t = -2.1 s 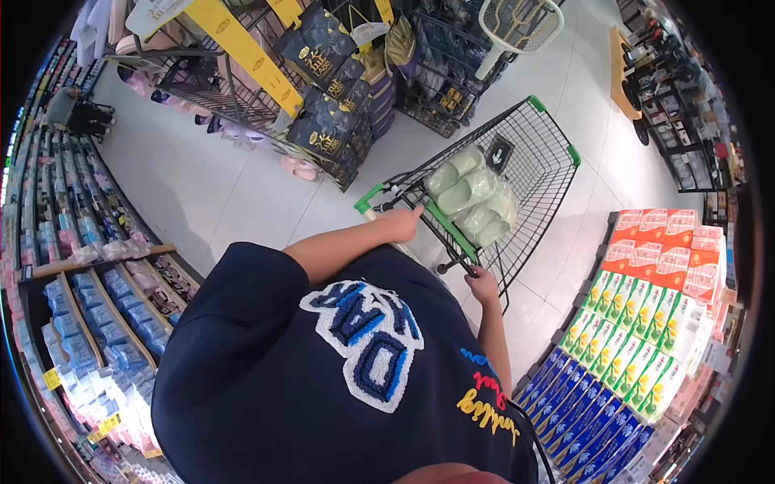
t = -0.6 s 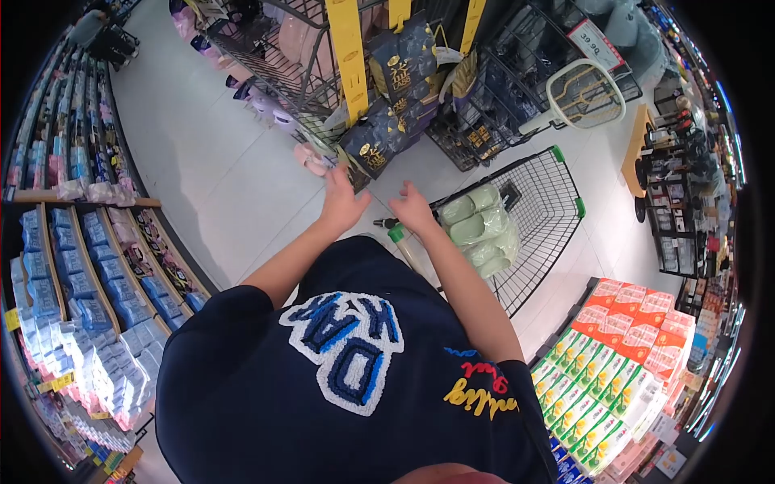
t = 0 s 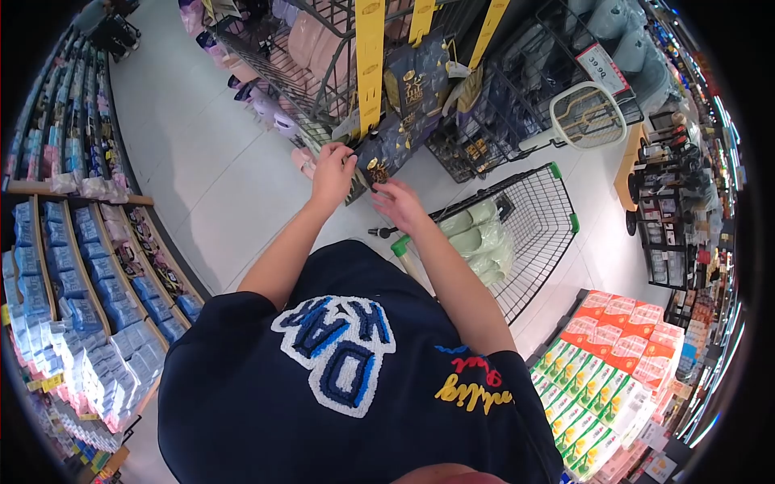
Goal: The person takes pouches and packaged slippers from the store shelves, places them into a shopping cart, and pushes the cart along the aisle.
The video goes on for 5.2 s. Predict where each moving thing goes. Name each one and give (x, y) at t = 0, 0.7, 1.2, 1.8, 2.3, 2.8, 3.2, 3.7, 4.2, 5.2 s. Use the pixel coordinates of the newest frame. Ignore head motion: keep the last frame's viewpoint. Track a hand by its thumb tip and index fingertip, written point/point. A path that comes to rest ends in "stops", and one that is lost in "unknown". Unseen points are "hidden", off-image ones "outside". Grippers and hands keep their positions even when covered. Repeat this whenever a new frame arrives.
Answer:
navy and gold pouch: (383, 152) (395, 186) (449, 214) (478, 248) (487, 271) (491, 283) (502, 278) (488, 277) stops
navy and gold pouch: hidden hidden (373, 148) (373, 148) (373, 148) (373, 148) (373, 148) (373, 148) (373, 148) (369, 165)
left hand: (354, 158)/(348, 150) (375, 151)/(374, 143) (445, 219)/(444, 204) (471, 237)/(467, 226) (489, 271)/(481, 259) (477, 268)/(474, 263) (468, 278)/(466, 274) (450, 251)/(452, 251) (393, 198)/(380, 184) (354, 143)/(350, 146)
right hand: (383, 185)/(388, 180) (402, 210)/(404, 192) (461, 236)/(463, 223) (490, 269)/(489, 260) (501, 298)/(498, 288) (495, 306)/(494, 302) (500, 307)/(505, 298) (496, 283)/(495, 278) (456, 214)/(445, 209) (387, 155)/(399, 141)

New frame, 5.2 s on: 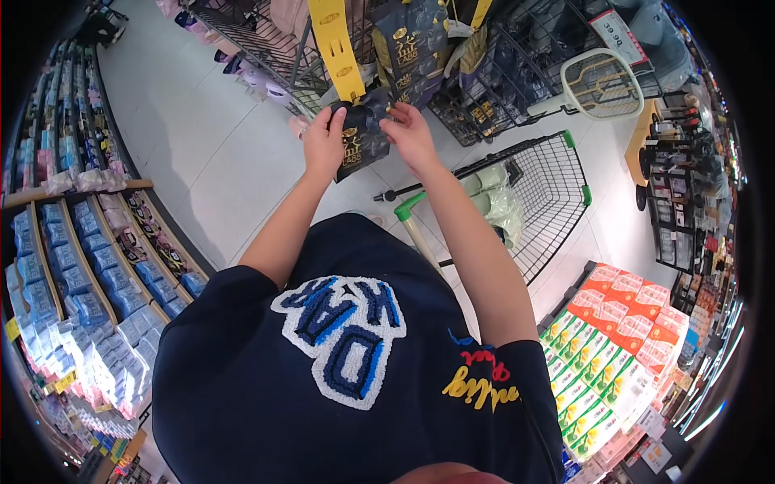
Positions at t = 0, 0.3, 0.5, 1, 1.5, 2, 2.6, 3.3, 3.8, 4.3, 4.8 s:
wire shopping cart with green trim: (511, 208) (511, 208) (511, 208) (511, 208) (511, 208) (511, 208) (511, 208) (511, 208) (514, 226) (521, 219) (531, 204)
navy and gold pouch: (362, 133) (366, 142) (371, 148) (370, 141) (369, 137) (381, 129) (445, 193) (486, 214) (497, 194) stops
left hand: (343, 110)/(339, 113) (336, 115)/(337, 115) (338, 116)/(342, 114) (346, 125)/(348, 121) (353, 121)/(349, 120) (355, 145)/(359, 121) (438, 176)/(438, 177) (480, 205)/(484, 189) (450, 228)/(438, 225) (460, 230)/(455, 224) (469, 213)/(465, 206)
right hand: (380, 121)/(394, 105) (376, 122)/(397, 105) (379, 123)/(399, 110) (388, 123)/(396, 124) (388, 125)/(396, 124) (423, 110)/(422, 110) (467, 202)/(466, 197) (487, 252)/(498, 244) (475, 269)/(468, 270) (487, 264)/(481, 262) (496, 254)/(490, 250)

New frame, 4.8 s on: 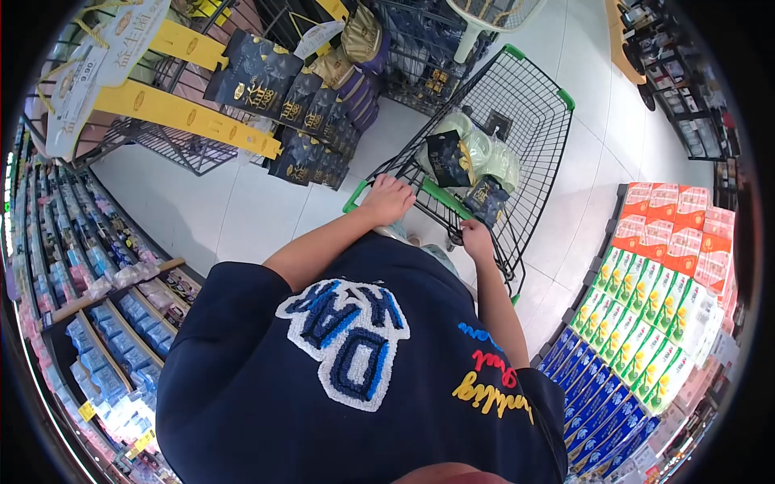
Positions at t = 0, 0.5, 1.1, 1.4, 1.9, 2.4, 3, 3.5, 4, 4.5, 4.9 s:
wire shopping cart with green trim: (482, 160) (488, 149) (493, 142) (497, 136) (507, 137) stops
navy and gold pouch: (254, 76) (254, 76) (254, 76) (254, 76) (254, 76) (263, 81) (262, 71) (255, 64) (340, 78) (451, 148) (476, 165)
left hand: (412, 199)/(409, 192) (419, 200)/(424, 172) (415, 208)/(425, 199) (378, 166)/(398, 156) (313, 133)/(284, 123) (290, 113)/(254, 109) (273, 98)/(246, 97) (265, 95)/(237, 89) (322, 100)/(310, 82) (432, 152)/(434, 124) (457, 151)/(461, 131)
right hand: (467, 226)/(463, 224) (483, 213)/(477, 212) (491, 207)/(486, 209) (493, 202)/(491, 208) (369, 96)/(373, 80) (279, 78)/(317, 47) (270, 74)/(288, 72) (267, 69)/(272, 60) (356, 106)/(353, 93) (465, 176)/(466, 174) (491, 198)/(504, 190)

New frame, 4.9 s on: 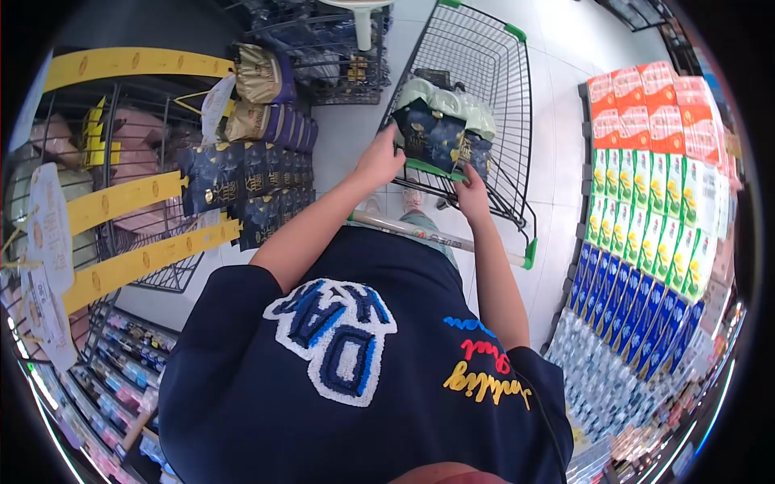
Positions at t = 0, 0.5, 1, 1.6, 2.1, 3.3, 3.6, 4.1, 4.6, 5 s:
wire shopping cart with green trim: (458, 121) (452, 111) (475, 91) (490, 62) (469, 36) (450, 6) stops
navy and gold pouch: (430, 139) (447, 85) stops
left hand: (401, 153)/(397, 129) (396, 193)/(390, 176) (419, 167)/(413, 153) (433, 130)/(431, 112) (433, 113)/(433, 102) outside outside outside (304, 2)/outside (366, 73)/(369, 66)
right hand: (456, 179)/(467, 162) (449, 187)/(448, 188) (467, 166)/(465, 167) (487, 124)/(484, 125) (480, 110)/(480, 109) outside outside outside outside (421, 57)/(424, 55)

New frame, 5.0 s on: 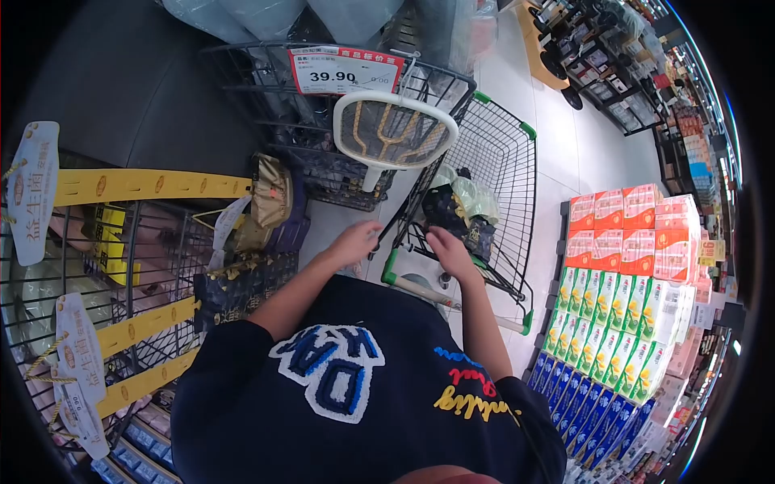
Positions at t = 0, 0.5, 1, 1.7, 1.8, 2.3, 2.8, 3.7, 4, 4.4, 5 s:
wire shopping cart with green trim: (472, 200) (497, 208) (518, 216) (520, 160) (518, 153) (518, 139) (519, 143) (510, 147) stops
gray slippers in clear plastic: hidden (420, 1) (420, 1) (420, 1) (420, 1) (420, 1) (420, 1) outside outside outside (592, 88)
left hand: (376, 239)/(380, 228) (430, 300)/(422, 287) (457, 311)/(441, 301) (482, 247)/(465, 245) (482, 238)/(464, 238) (491, 223)/(469, 223) (504, 220)/(488, 216) (527, 19)/outside (507, 1)/outside (544, 14)/outside (662, 186)/(656, 111)
right hand: (429, 237)/(430, 227) (455, 304)/(455, 287) (477, 317)/(487, 311) (496, 260)/(507, 261) (498, 251)/(508, 252) (508, 233)/(511, 231) (516, 220)/(508, 216) (504, 37)/(473, 9) (522, 42)/(483, 10) (550, 42)/(506, 6) (599, 131)/(606, 100)

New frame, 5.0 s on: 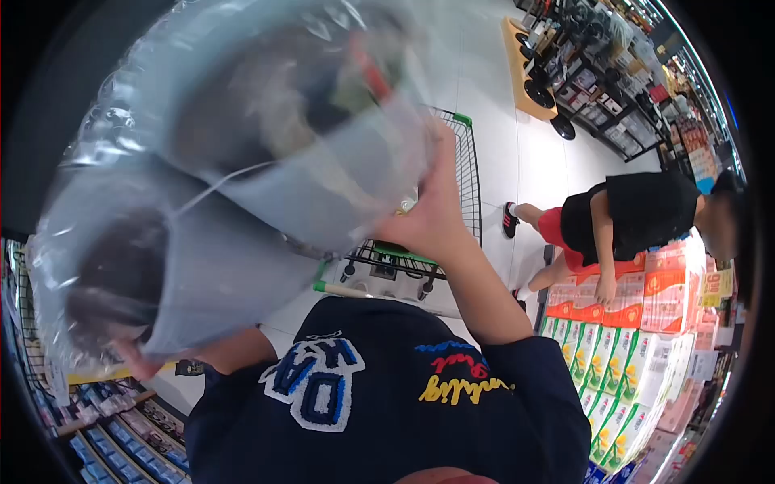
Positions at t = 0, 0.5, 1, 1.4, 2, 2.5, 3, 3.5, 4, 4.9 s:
gray slippers in clear plastic: (230, 181) (411, 250) (419, 164) stops
black slippers in clear plastic: (285, 51) (285, 51) (285, 51) (285, 51) (296, 39) (294, 25) (259, 26) (249, 43) (399, 195) (427, 160)
left hand: (135, 336)/(91, 272) (385, 269)/(376, 238) (373, 206)/(373, 187) (344, 234)/(348, 221) (298, 42)/(276, 25) (291, 19)/outside (261, 27)/(244, 2) (174, 36)/(139, 19) (345, 165)/(325, 136) (381, 243)/(376, 232)
right hand: (367, 200)/(383, 145) (434, 267)/(433, 252) (453, 211)/(441, 211) (423, 231)/(415, 233) (302, 26)/(296, 39) (290, 3)/(273, 14) outside/(265, 4) (356, 61)/(350, 22) (433, 239)/(433, 217) (454, 238)/(452, 238)

